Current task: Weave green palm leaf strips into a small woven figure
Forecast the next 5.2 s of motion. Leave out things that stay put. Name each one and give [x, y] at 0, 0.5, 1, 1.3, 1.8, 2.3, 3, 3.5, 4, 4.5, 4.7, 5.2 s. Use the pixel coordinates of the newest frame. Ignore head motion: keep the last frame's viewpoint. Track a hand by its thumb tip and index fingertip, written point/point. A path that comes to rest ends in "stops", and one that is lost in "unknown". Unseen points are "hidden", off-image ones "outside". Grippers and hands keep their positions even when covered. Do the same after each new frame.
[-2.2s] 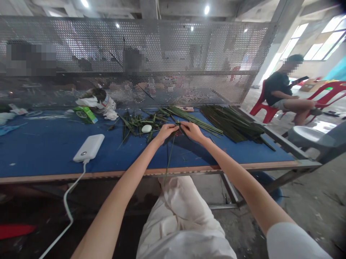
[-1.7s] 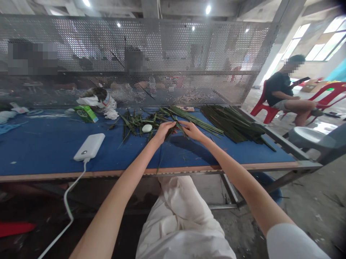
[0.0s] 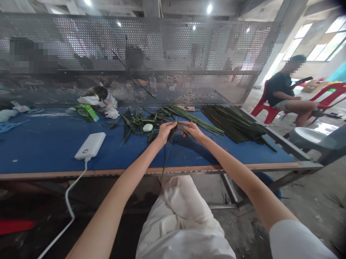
woven green palm leaf figure with long stem: [175, 127] [174, 130] [175, 130] [174, 126] [176, 128] [177, 133] [177, 134] [177, 136] stops
yellow utility knife: hidden hidden hidden hidden hidden [197, 121] [190, 142] [193, 148] stops
left hand: [178, 122]/[177, 127] [175, 119]/[178, 128] [179, 123]/[179, 129] [178, 120]/[177, 126] [180, 125]/[178, 131] [180, 131]/[179, 136] [178, 133]/[178, 136] [180, 135]/[179, 139] stops
right hand: [180, 127]/[176, 122] [180, 127]/[176, 125] [179, 127]/[175, 125] [177, 124]/[173, 122] [189, 122]/[189, 126] [195, 123]/[196, 127] [183, 136]/[186, 141] [183, 137]/[186, 142] stops

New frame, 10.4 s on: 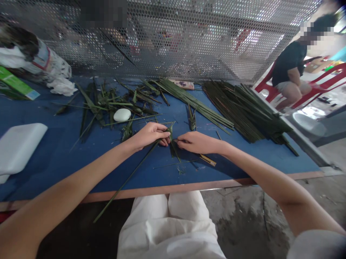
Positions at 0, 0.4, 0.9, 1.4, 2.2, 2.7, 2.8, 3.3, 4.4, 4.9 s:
woven green palm leaf figure with long stem: [171, 135] [171, 135] [171, 135] [171, 135] [169, 132] [162, 122] [162, 119] [167, 124] [169, 130] [168, 130]
yellow utility knife: [199, 155] [200, 155] [201, 155] [203, 156] [204, 157] [203, 155] [204, 153] [196, 140] [190, 140] [190, 140]
left hand: [175, 134]/[171, 137] [175, 134]/[171, 138] [174, 134]/[172, 137] [175, 133]/[172, 137] [174, 130]/[169, 135] [165, 119]/[163, 124] [164, 116]/[162, 121] [167, 122]/[172, 122] [169, 130]/[174, 130] [170, 132]/[173, 131]
right hand: [177, 144]/[184, 150] [178, 145]/[185, 150] [179, 146]/[187, 152] [181, 148]/[188, 153] [182, 150]/[189, 155] [182, 151]/[189, 156] [181, 150]/[189, 155] [182, 119]/[182, 129] [179, 134]/[176, 142] [178, 135]/[176, 143]

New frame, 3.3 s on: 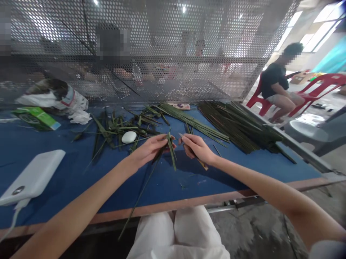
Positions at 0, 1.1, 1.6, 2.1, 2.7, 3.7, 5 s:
woven green palm leaf figure with long stem: [169, 142] [171, 148] stops
yellow utility knife: [196, 155] [191, 155] [191, 155] [190, 155] [191, 156] [192, 156] [197, 162]
left hand: [170, 141]/[174, 141] [171, 148]/[176, 147] [172, 149]/[175, 148] [173, 149]/[174, 150] [172, 151]/[174, 151] [173, 152]/[174, 154] [174, 149]/[176, 150]
right hand: [182, 137]/[182, 146] [180, 150]/[179, 158] [179, 151]/[178, 158] [179, 153]/[181, 162] [180, 154]/[178, 162] [180, 155]/[178, 164] [180, 153]/[186, 164]

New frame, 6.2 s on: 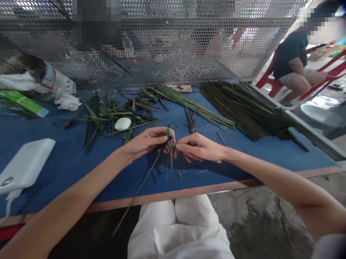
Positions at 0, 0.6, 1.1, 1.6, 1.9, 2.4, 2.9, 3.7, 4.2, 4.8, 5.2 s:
woven green palm leaf figure with long stem: [169, 137] [169, 136] [169, 136] [163, 129] [169, 134] [170, 137] [171, 137] [172, 138] [172, 138] [173, 137] [174, 134]
yellow utility knife: [198, 153] [198, 159] [197, 160] [195, 153] [193, 154] [190, 155] stops
left hand: [171, 138]/[174, 139] [171, 137]/[174, 138] [170, 136]/[173, 136] [163, 126]/[166, 127] [169, 133]/[168, 135] [172, 136]/[169, 136] [173, 135]/[170, 136] [173, 140]/[170, 141] [174, 142]/[171, 143] [177, 143]/[173, 140] [176, 138]/[177, 132]
right hand: [176, 147]/[176, 159] [175, 155]/[176, 166] [175, 159]/[175, 171] [178, 153]/[178, 159] [177, 135]/[180, 140] [173, 140]/[181, 147] [179, 128]/[179, 132] [174, 134]/[177, 142] [176, 132]/[178, 128] [177, 130]/[174, 130] [178, 128]/[177, 131]

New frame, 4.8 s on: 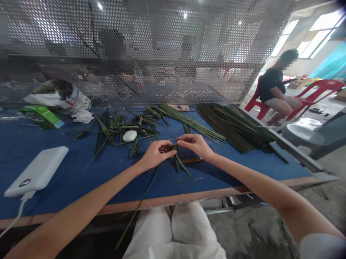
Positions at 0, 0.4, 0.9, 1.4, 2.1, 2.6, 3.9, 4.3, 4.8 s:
left hand: [178, 153]/[174, 151] [177, 149]/[178, 144] [176, 147]/[175, 141] [177, 148]/[178, 140] [173, 143]/[172, 139] [174, 145]/[175, 141] [177, 149]/[176, 143] [178, 149]/[177, 144] [176, 146]/[174, 142]
right hand: [178, 142]/[176, 142] [179, 140]/[178, 143] [179, 142]/[180, 144] [178, 144]/[178, 147] [175, 147]/[177, 150] [181, 138]/[183, 142] [179, 143]/[176, 137] [178, 141]/[176, 139] [177, 144]/[174, 145]

